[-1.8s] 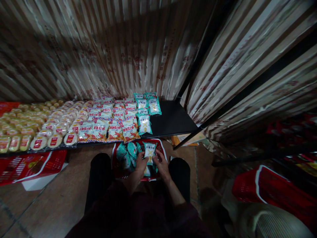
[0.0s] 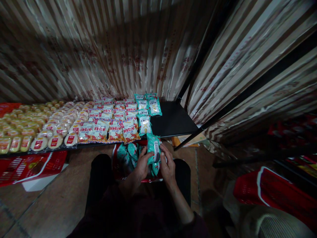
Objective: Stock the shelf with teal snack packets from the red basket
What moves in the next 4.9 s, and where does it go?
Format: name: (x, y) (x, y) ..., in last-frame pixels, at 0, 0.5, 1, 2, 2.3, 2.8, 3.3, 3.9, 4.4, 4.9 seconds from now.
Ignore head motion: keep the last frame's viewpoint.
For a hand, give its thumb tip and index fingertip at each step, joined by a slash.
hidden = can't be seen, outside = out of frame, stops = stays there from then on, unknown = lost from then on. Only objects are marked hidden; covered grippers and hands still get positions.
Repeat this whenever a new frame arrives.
teal snack packet: (154, 148) (153, 148) (157, 145) (165, 140) (165, 133) (165, 120) (162, 114) (157, 112) stops
left hand: (154, 153)/(152, 145) (150, 152)/(151, 146) (153, 148)/(154, 142) (163, 151)/(163, 141) (166, 145)/(165, 134) (167, 131)/(166, 121) (165, 117)/(161, 114) (163, 117)/(157, 112) stops
right hand: (162, 154)/(160, 146) (162, 154)/(160, 148) (163, 154)/(163, 145) (169, 147)/(170, 143) (169, 140)/(171, 133) (167, 124)/(169, 121) (163, 117)/(165, 115) (160, 116)/(161, 113) (161, 114)/(164, 110) (160, 112)/(161, 110)

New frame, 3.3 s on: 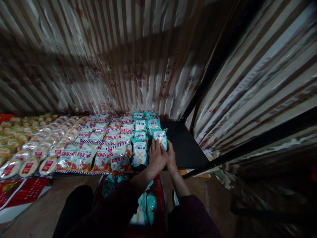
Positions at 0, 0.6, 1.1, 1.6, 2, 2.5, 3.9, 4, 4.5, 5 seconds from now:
teal snack packet: (160, 140) (155, 135) (156, 134) (155, 134) (155, 134) (154, 138) stops
left hand: (164, 146)/(160, 140) (161, 144)/(156, 136) (160, 141)/(154, 136) (160, 142)/(153, 136) (160, 141)/(154, 135) (166, 158)/(170, 145) (133, 230)/(139, 209) (135, 233)/(141, 211) (135, 224)/(139, 211) (131, 208)/(126, 194)
right hand: (162, 144)/(165, 140) (159, 141)/(161, 136) (159, 138)/(164, 133) (159, 136)/(161, 132) (159, 136)/(162, 132) (165, 154)/(165, 146) unknown

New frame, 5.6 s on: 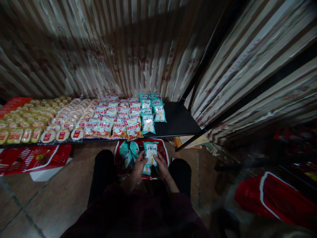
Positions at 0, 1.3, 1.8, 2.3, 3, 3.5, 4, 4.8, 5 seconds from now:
teal snack packet: (151, 153) (158, 143) (155, 141) (153, 143) (156, 143) (162, 142) (166, 138) (167, 124) (165, 121)
left hand: (148, 159)/(145, 152) (155, 146)/(152, 139) (160, 148)/(155, 139) (153, 148)/(153, 143) (151, 146)/(153, 139) (155, 146)/(156, 139) (160, 147)/(163, 141) (168, 132)/(166, 126) (167, 130)/(165, 123)
right hand: (154, 155)/(154, 150) (167, 148)/(165, 140) (164, 149)/(161, 142) (162, 151)/(159, 144) (157, 152)/(161, 141) (161, 150)/(166, 141) (171, 145)/(173, 139) (170, 128)/(171, 124) (169, 125)/(169, 122)

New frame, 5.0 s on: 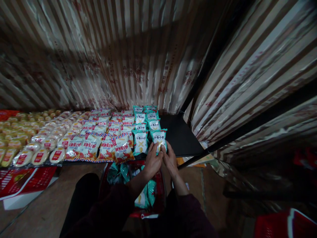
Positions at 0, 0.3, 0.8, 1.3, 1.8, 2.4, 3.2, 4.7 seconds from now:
left hand: (161, 152)/(159, 143) (161, 149)/(158, 142) (161, 150)/(158, 141) (162, 156)/(157, 142) (161, 154)/(157, 140) (161, 156)/(156, 140) (161, 167)/(162, 156) unknown
right hand: (163, 147)/(164, 140) (162, 145)/(162, 140) (161, 145)/(161, 140) (162, 144)/(164, 138) (161, 135)/(162, 131) (160, 138)/(163, 132) (164, 157)/(165, 150) (130, 183)/(130, 173)

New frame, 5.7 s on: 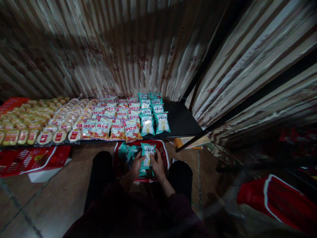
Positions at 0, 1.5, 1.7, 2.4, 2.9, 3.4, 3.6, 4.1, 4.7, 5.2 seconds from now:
teal snack packet: (148, 155) (160, 149) (162, 148) (164, 147) (166, 148) (170, 147) (171, 144) (170, 143) (165, 142) (160, 141)
left hand: (147, 155)/(146, 152) (152, 146)/(155, 144) (153, 145)/(157, 143) (158, 150)/(157, 145) (159, 151)/(162, 144) (167, 153)/(166, 144) (170, 152)/(164, 140) (168, 151)/(163, 140) (170, 149)/(165, 141) (164, 145)/(160, 141)
right hand: (152, 154)/(154, 148) (165, 155)/(166, 147) (163, 156)/(168, 145) (168, 155)/(167, 149) (170, 153)/(166, 149) (174, 153)/(172, 146) (176, 152)/(176, 143) (173, 152)/(177, 143) (163, 153)/(169, 141) (160, 156)/(165, 144)

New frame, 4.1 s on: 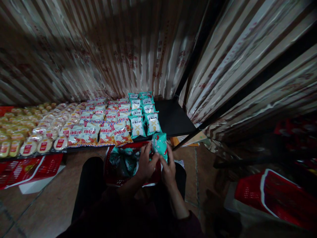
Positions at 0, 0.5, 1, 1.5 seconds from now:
teal snack packet: (159, 145) (153, 144) (148, 144) (153, 144)
left hand: (157, 154)/(152, 142) (157, 152)/(154, 143) (151, 149)/(149, 144) (154, 146)/(154, 142)
right hand: (161, 155)/(166, 144) (152, 157)/(157, 143) (148, 160)/(152, 146) (161, 153)/(161, 146)

